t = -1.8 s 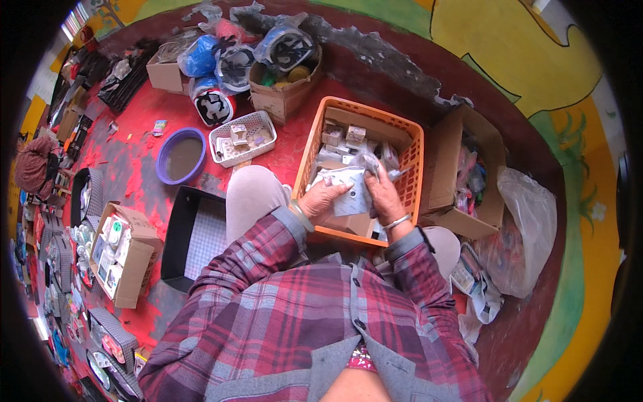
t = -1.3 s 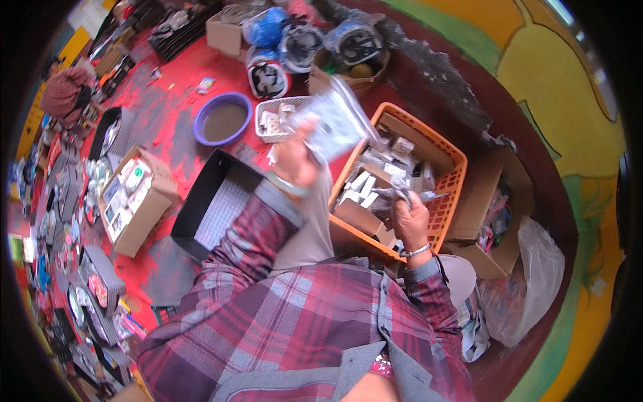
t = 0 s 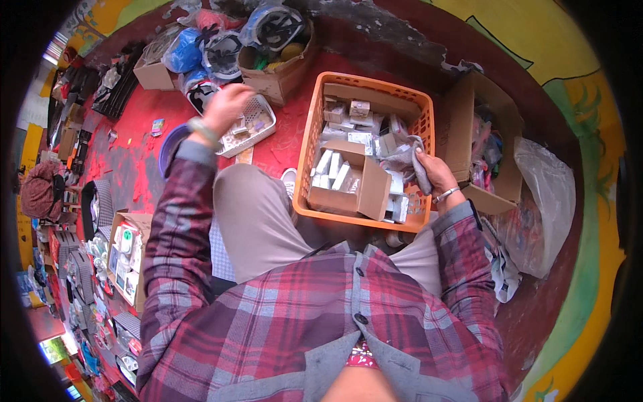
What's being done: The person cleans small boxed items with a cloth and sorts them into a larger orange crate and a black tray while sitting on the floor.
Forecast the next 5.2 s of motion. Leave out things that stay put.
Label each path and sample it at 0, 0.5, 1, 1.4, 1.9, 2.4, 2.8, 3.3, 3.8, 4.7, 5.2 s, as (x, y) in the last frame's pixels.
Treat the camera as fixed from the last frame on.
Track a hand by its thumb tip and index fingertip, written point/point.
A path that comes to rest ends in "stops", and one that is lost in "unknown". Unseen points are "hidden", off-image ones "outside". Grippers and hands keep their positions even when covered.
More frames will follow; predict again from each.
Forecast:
grey cleaning cloth: (408, 161) (425, 138) (419, 140) (402, 127) (350, 152) (335, 154) (354, 135) (413, 135) (369, 158) (355, 156) (355, 151)
white square item in clear wrapper: (342, 177) (345, 176) (345, 176) (367, 147) (365, 154) (362, 162) (359, 168) (367, 164) (361, 162) (352, 174) (356, 166)
left hand: (250, 92)/(251, 90) (339, 183)/(334, 175) (341, 177)/(333, 166) (353, 142)/(366, 135) (343, 140)/(372, 140) (341, 154)/(367, 147) (340, 136)/(375, 136) (368, 168)/(377, 149) (366, 172)/(372, 158) (347, 143)/(365, 143) (333, 134)/(363, 134)
right hand: (418, 147)/(408, 159) (447, 124)/(432, 122) (436, 124)/(421, 125) (406, 134)/(399, 123) (359, 161)/(357, 135) (342, 175)/(338, 152) (375, 143)/(373, 129) (428, 124)/(413, 119) (380, 146)/(377, 141) (359, 163)/(365, 142) (346, 176)/(364, 137)

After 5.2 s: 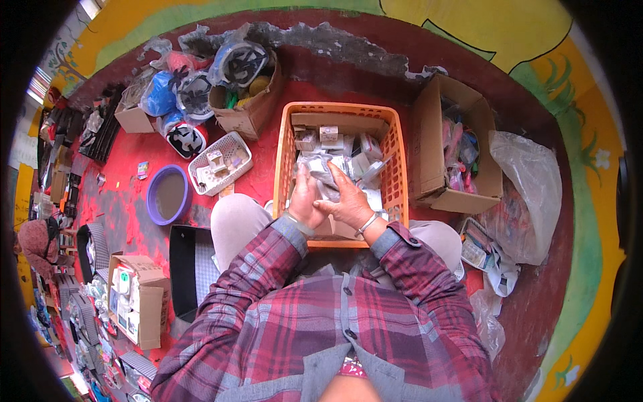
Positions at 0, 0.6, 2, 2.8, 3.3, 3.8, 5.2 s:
grey cleaning cloth: (323, 177) (363, 162) (373, 163) (296, 197) (380, 216) (384, 219) (394, 164)
white square item in clear wrapper: (327, 191) (325, 168) (332, 171) (266, 185) (219, 263) (203, 258) (203, 258)
left hand: (300, 164)/(330, 160) (307, 165)/(318, 155) (301, 164)/(332, 156) (227, 187)/(244, 168) (206, 264)/(208, 256) (212, 265)/(221, 267) (313, 193)/(305, 189)
right hand: (318, 202)/(331, 162) (360, 156)/(359, 161) (383, 147)/(366, 144) (293, 194)/(289, 184) (387, 201)/(383, 199) (390, 206)/(387, 205) (406, 154)/(399, 152)

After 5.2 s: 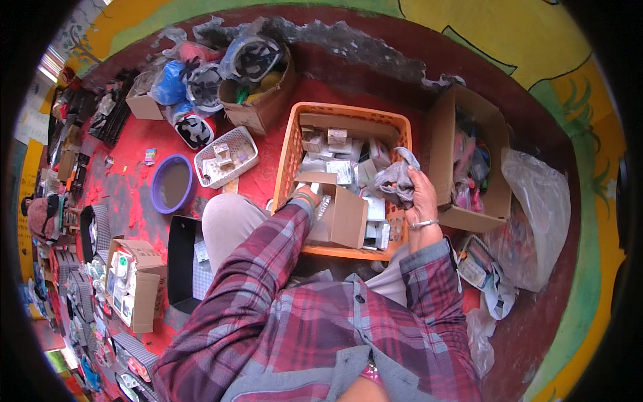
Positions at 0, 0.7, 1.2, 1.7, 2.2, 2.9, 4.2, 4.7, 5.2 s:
grey cleaning cloth: (398, 177) (315, 185) (319, 206) (327, 188) (374, 203) (382, 199) (346, 236) (330, 240) (337, 230)
white square item in clear wrapper: (315, 191) hidden hidden (334, 236) (317, 227) (321, 225) (322, 225) (315, 218) (315, 214)
left hand: (315, 197)/(307, 192) (306, 178)/(331, 175) (331, 202)/(358, 205) (326, 241)/(341, 230) (310, 234)/(324, 221) (312, 230)/(323, 216) (329, 248)/(341, 222) (320, 234)/(333, 215) (323, 220)/(312, 207)
right hand: (412, 168)/(404, 165) (322, 218)/(325, 188) (326, 202)/(329, 181) (368, 178)/(348, 176) (388, 196)/(379, 201) (401, 154)/(399, 154) (356, 195)/(348, 200) (337, 209)/(330, 198) (343, 200)/(338, 205)

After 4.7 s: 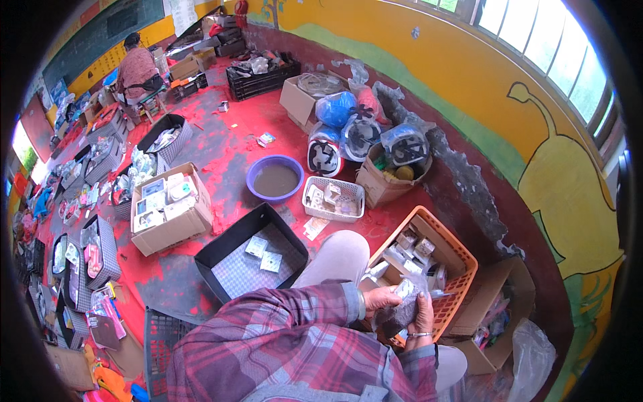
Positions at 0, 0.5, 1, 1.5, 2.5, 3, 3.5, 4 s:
grey cleaning cloth: (400, 312) (401, 309) (418, 308) (418, 291) (392, 309) (397, 312) (402, 320) (387, 313)
white square item in clear wrapper: (404, 290) (398, 289) (397, 285) (411, 273) (400, 289) (395, 287) (399, 298) (394, 281)
left hand: (403, 302)/(414, 296) (404, 296)/(397, 283) (399, 283)/(395, 277) (404, 290)/(410, 277) (400, 287)/(398, 284) (394, 269)/(392, 271) (401, 281)/(400, 283) (385, 264)/(386, 266)
right hand: (424, 293)/(417, 284) (422, 291)/(412, 293) (449, 300)/(438, 292) (436, 293)/(429, 281) (413, 290)/(407, 288) (408, 296)/(401, 290) (412, 302)/(403, 292) (398, 297)/(406, 285)

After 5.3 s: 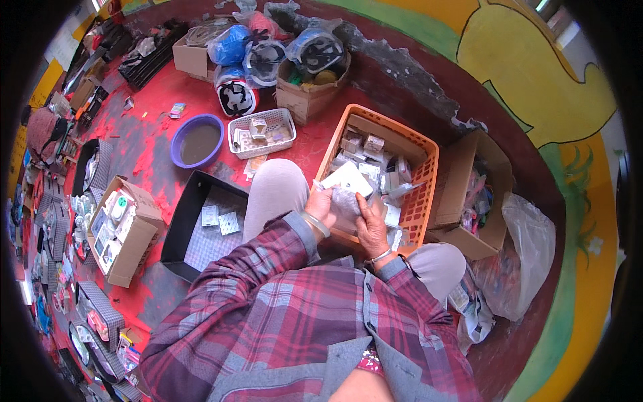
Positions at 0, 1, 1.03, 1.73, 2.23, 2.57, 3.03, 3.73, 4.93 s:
grey cleaning cloth: (346, 204) (374, 203) (377, 201) (365, 208) (381, 220) (364, 222) (372, 225) (417, 218) (393, 199)
white square item in clear wrapper: (347, 184) (360, 203) (362, 203) (358, 183) (365, 214) (357, 193) (310, 137) hidden hidden
left hand: (340, 184)/(345, 176) (360, 214)/(362, 202) (361, 213)/(363, 202) (357, 195)/(361, 184) (361, 207)/(365, 206) (352, 197)/(353, 189) (299, 152)/(296, 142) (214, 221)/(216, 223) (327, 212)/(331, 201)
right hand: (360, 217)/(357, 195) (381, 189)/(378, 187) (384, 188)/(379, 186) (380, 195)/(371, 189) (382, 203)/(377, 199) (375, 206)/(365, 201) (377, 218)/(370, 208) (414, 225)/(418, 209) (402, 213)/(399, 199)

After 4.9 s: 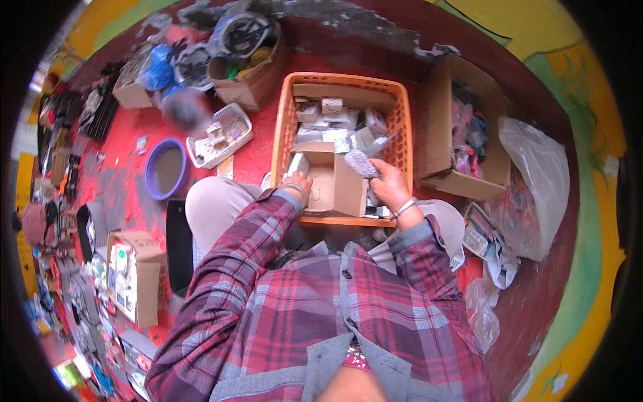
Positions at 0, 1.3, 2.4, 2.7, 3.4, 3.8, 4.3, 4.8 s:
grey cleaning cloth: (362, 165) (322, 165) (340, 153) (316, 170) (335, 161) (328, 178) (338, 186) (295, 217)
white square item in clear wrapper: (298, 165) hidden (344, 210) (341, 208) (333, 205) (329, 220) (310, 212) (301, 182)
left hand: (303, 195)/(304, 182) (310, 162)/(339, 163) (321, 179)/(346, 183) (301, 170)/(327, 167) (314, 175)/(340, 180) (316, 190)/(336, 192) (284, 185)/(314, 182) (281, 170)/(321, 173)
right hand: (376, 177)/(369, 162) (322, 199)/(322, 175) (346, 163)/(341, 159) (307, 201)/(308, 177) (329, 182)/(335, 175) (328, 172)/(325, 173) (332, 197)/(319, 182) (319, 220)/(310, 203)

